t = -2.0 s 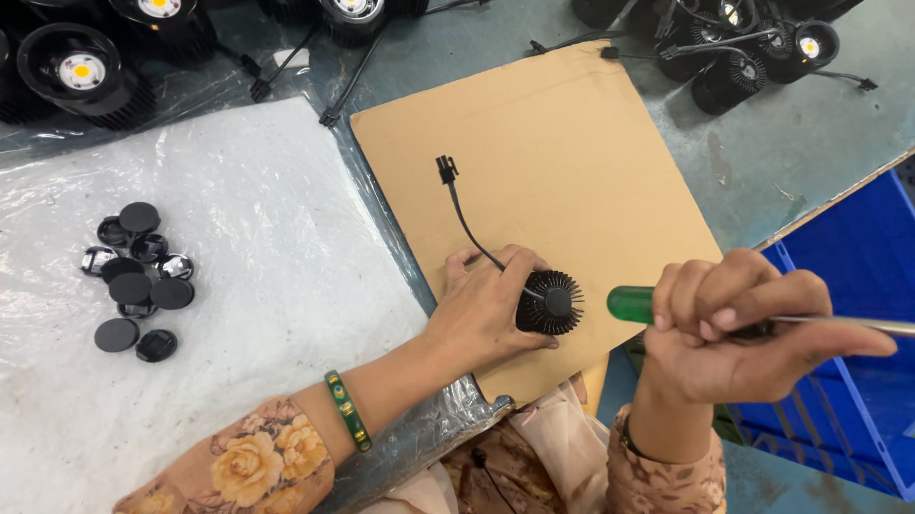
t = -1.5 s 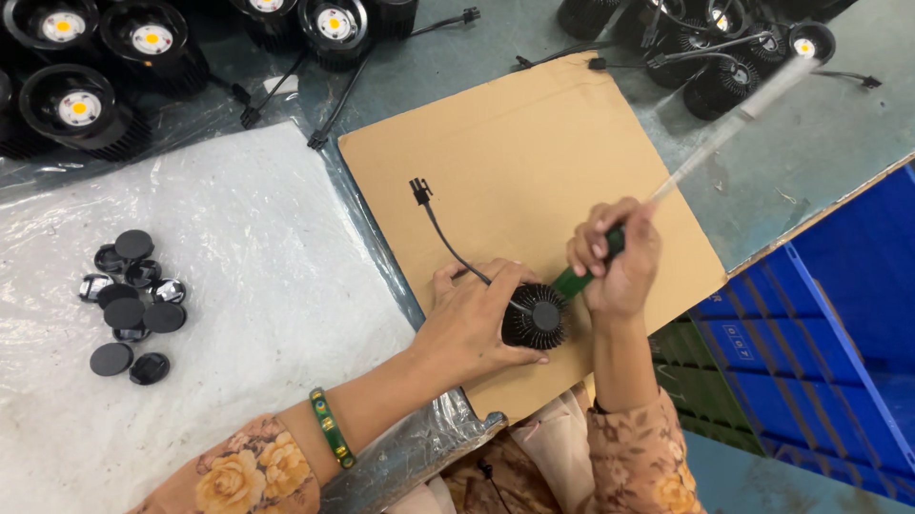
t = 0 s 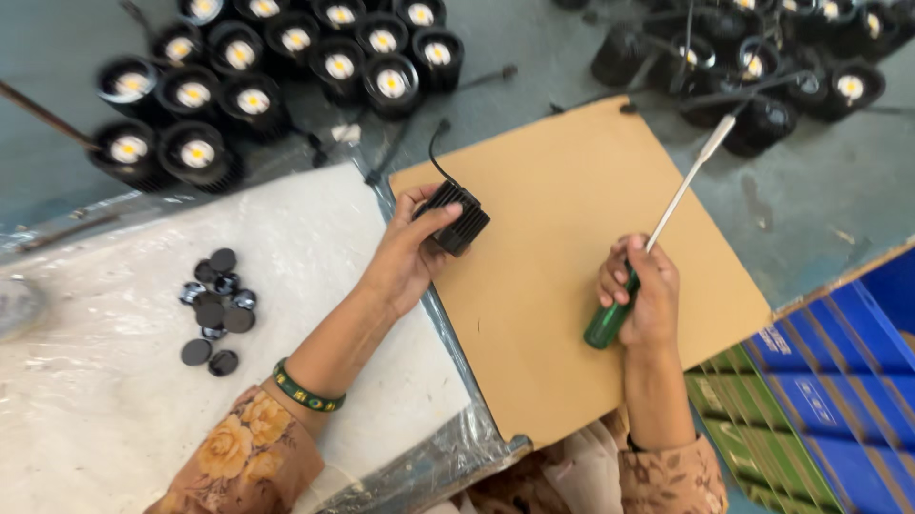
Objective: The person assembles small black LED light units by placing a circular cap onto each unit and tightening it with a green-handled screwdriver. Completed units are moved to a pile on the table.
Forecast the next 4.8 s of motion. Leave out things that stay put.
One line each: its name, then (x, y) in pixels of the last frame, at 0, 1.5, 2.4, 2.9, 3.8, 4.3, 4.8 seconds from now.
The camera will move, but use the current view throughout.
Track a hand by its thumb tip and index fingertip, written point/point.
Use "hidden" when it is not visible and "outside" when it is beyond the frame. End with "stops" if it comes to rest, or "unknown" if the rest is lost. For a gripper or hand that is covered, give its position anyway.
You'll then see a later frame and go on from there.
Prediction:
green-handled screwdriver: (655, 240) (600, 247) (609, 235) (616, 229) (663, 240) (692, 250) (586, 266)
black LED light unit with cable: (619, 59) (619, 59) (560, 91) (494, 207) (524, 330) (525, 339) (523, 330)
left hand: (452, 205)/(442, 189) (593, 117)/(590, 47) (556, 126)/(563, 60) (490, 238)/(486, 171) (542, 372)/(537, 292) (544, 332)/(539, 317) (533, 316)/(536, 297)
right hand: (637, 241)/(622, 250) (578, 246)/(565, 265) (586, 231)/(574, 245) (597, 224)/(585, 239) (663, 242)/(633, 247) (749, 264)/(655, 245) (560, 299)/(566, 297)

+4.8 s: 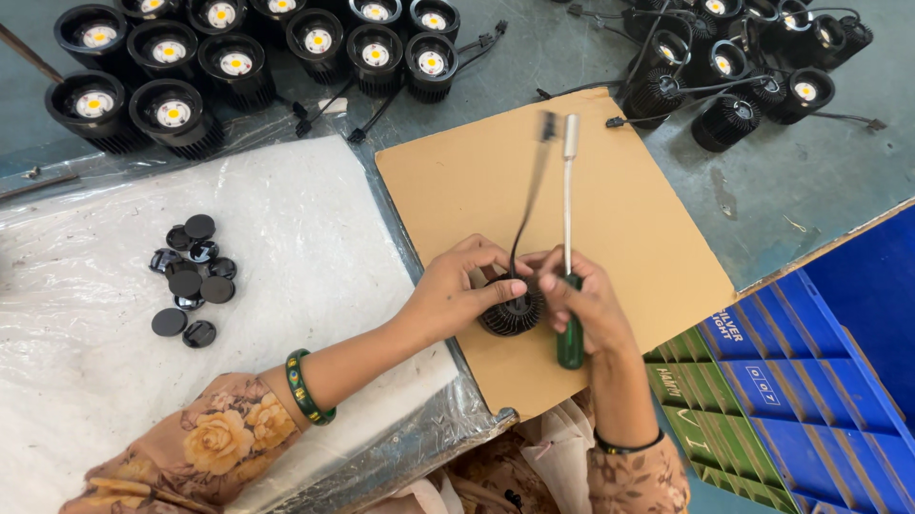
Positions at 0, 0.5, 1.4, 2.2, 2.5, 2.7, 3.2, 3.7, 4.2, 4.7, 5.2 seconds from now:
green-handled screwdriver: (569, 246) (542, 260) (561, 246) (530, 271) (525, 272) (524, 271) (526, 278) (517, 280) (516, 279) (514, 280) (736, 325)
black LED light unit with cable: (509, 306) (497, 313) (504, 297) (482, 311) (476, 314) (475, 312) (486, 313) (485, 318) (485, 318) (482, 320) (493, 316)
round black cap: (199, 334) (199, 334) (205, 324) (333, 331) (320, 330) (371, 344) (490, 315) (492, 311) (496, 313) stops
left hand: (519, 292)/(522, 274) (514, 278)/(510, 277) (212, 344)/(213, 300) (340, 354)/(329, 323) (319, 350)/(323, 327) (370, 365)/(374, 339) (486, 333)/(500, 301) (484, 328)/(498, 298) (483, 329)/(497, 302) (479, 326)/(494, 301) (497, 332)/(499, 298)
right hand: (545, 277)/(549, 276) (506, 309)/(516, 280) (534, 294)/(532, 259) (492, 343)/(496, 278) (487, 344)/(492, 281) (485, 344)/(491, 282) (491, 352)/(494, 281) (483, 356)/(489, 284) (480, 357)/(485, 286) (484, 360)/(485, 289) (799, 353)/(722, 312)

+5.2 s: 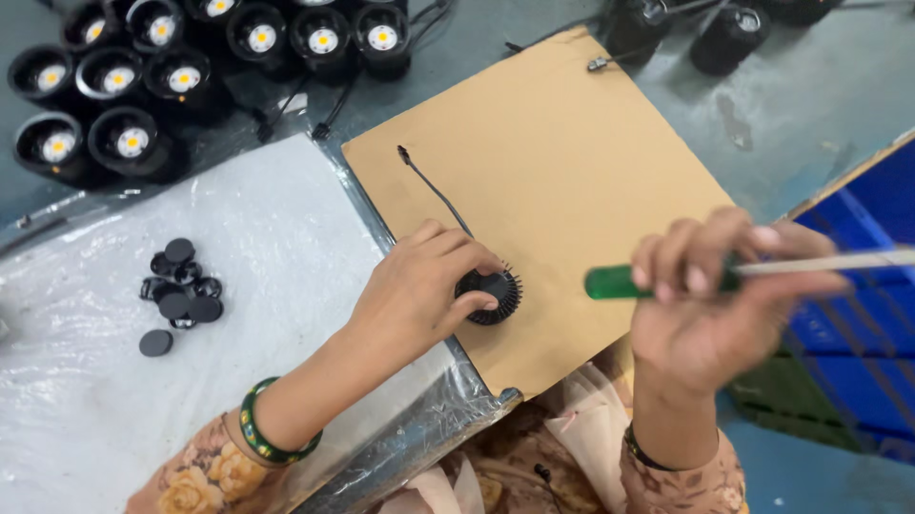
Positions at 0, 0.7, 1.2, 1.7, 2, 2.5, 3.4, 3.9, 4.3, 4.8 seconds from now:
green-handled screwdriver: (751, 270) (670, 231) (776, 303) (758, 293) (777, 256) (647, 268) (586, 195) (585, 196) (576, 202) (576, 202)
black LED light unit with cable: (488, 293) (522, 289) (531, 284) (531, 286) (534, 294) (544, 292) (544, 287) (500, 247) (479, 259) (471, 256)
round black cap: (490, 287) (503, 284) (513, 282) (514, 283) (517, 288) (532, 287) (535, 288) hidden hidden hidden
left hand: (494, 309)/(492, 273) (508, 302)/(504, 269) (507, 301)/(505, 273) (505, 300)/(504, 274) (508, 303)/(506, 278) (523, 340)/(523, 249) (525, 352)/(546, 274) (470, 277)/(509, 245) (433, 260)/(490, 207) (446, 297)/(460, 212)
right hand: (826, 294)/(734, 258) (685, 260)/(582, 277) outside/(804, 322) outside/(798, 314) outside/(786, 298) (783, 258)/(647, 255) (578, 197)/(560, 185) (574, 209)/(561, 194) (563, 218)/(552, 201) (562, 217)/(550, 202)

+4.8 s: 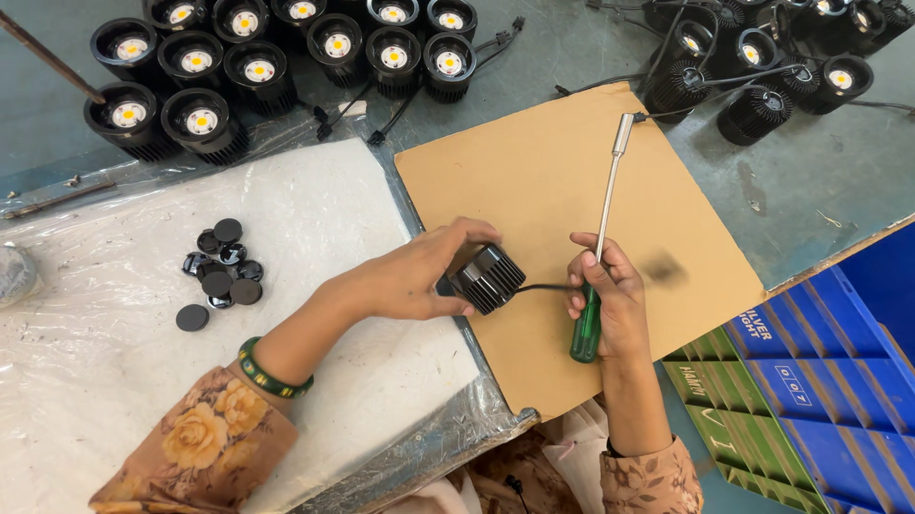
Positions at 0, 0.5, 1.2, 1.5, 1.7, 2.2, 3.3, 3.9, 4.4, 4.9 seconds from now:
green-handled screwdriver: (600, 243) (604, 240) (604, 235) (599, 239) (599, 238) (580, 241) (647, 281) (675, 266) (693, 266) (694, 275)
black LED light unit with cable: (485, 278) (485, 270) (326, 96) (332, 84) (328, 60) (339, 32) (312, 55) stops
black LED light unit with cable: (673, 90) (673, 90) (673, 90) (673, 90) (673, 90) (673, 90) (659, 40) (518, 303) stops
left hand: (470, 316)/(497, 237) (479, 315)/(513, 235) (360, 123)/(322, 70) (366, 109)/(334, 57) (366, 84)/(331, 28) (384, 91)/(359, 20) (678, 62)/outside (494, 333)/(530, 246) (538, 334)/(521, 251) (527, 332)/(530, 251)
right hand: (587, 255)/(575, 239) (589, 254)/(577, 237) (591, 246)/(580, 230) (588, 251)/(576, 233) (588, 248)/(575, 230) (561, 256)/(552, 237) (636, 259)/(619, 272) (665, 242)/(647, 254) (687, 244)/(667, 258) (702, 252)/(681, 266)

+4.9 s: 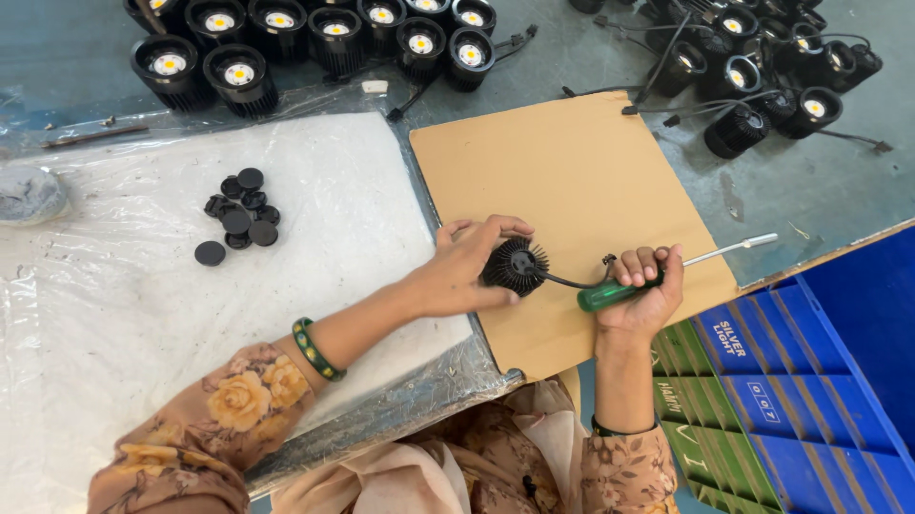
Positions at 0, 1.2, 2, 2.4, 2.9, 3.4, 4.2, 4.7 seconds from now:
green-handled screwdriver: (675, 270) (564, 233) (563, 238) (548, 234) (547, 223) (544, 235) stops
black LED light unit with cable: (515, 267) (501, 269) (502, 279) (508, 275) (506, 267) (502, 274) stops
round black cap: (262, 233) (262, 233) (262, 233) (262, 233) (262, 233) (303, 227) (383, 277) (371, 289)
left hand: (517, 303)/(525, 229) (523, 243)/(520, 236) (526, 239)/(516, 243) (529, 231)/(523, 235) (254, 221)/(272, 193) (293, 241)/(315, 218) (388, 293)/(388, 273) (366, 296)/(365, 268)
right hand: (683, 248)/(664, 260) (524, 258)/(529, 238) (520, 264)/(528, 244) (520, 257)/(526, 238) (519, 248)/(526, 235) (513, 256)/(522, 242) (509, 260)/(517, 249) (507, 260)/(516, 248)

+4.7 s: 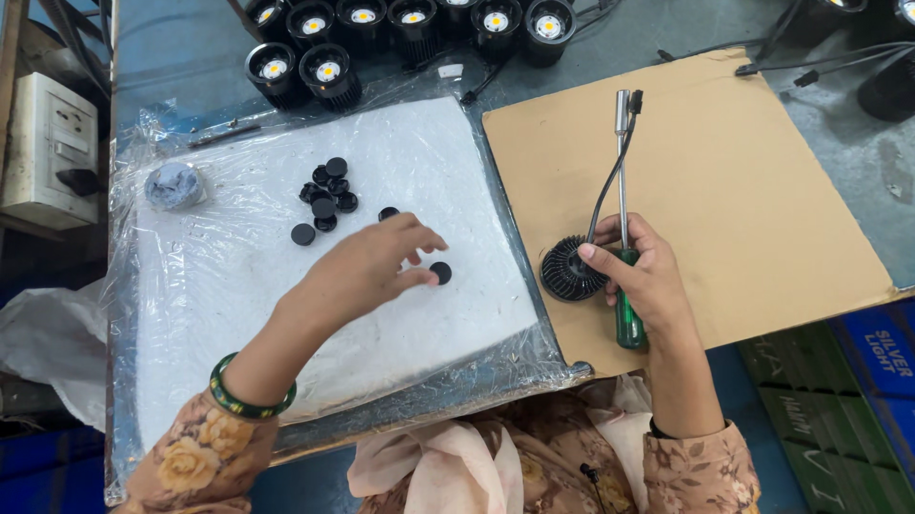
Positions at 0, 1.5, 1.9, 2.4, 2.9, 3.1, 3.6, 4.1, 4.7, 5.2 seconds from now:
green-handled screwdriver: (625, 223) (631, 226) (630, 225) (629, 223) (815, 276) (810, 291) (764, 241) (830, 274) (790, 253) (826, 291)
round black cap: (439, 273) (570, 265) (577, 266) (576, 268) (582, 267) stops
left hand: (437, 280)/(438, 252) (556, 280)/(573, 253) (563, 279)/(573, 253) (564, 283)/(570, 262) (572, 290)/(580, 260) (577, 290)/(585, 257) (583, 287)/(589, 257) (584, 284)/(589, 262) stops
right hand: (585, 248)/(597, 236) (609, 233)/(602, 236) (607, 234)/(598, 237) (607, 235)/(597, 238) (812, 278)/(744, 258) (914, 330)/(761, 278) (779, 269)/(674, 262) outside/(862, 293) outside/(769, 248) (908, 320)/(780, 297)

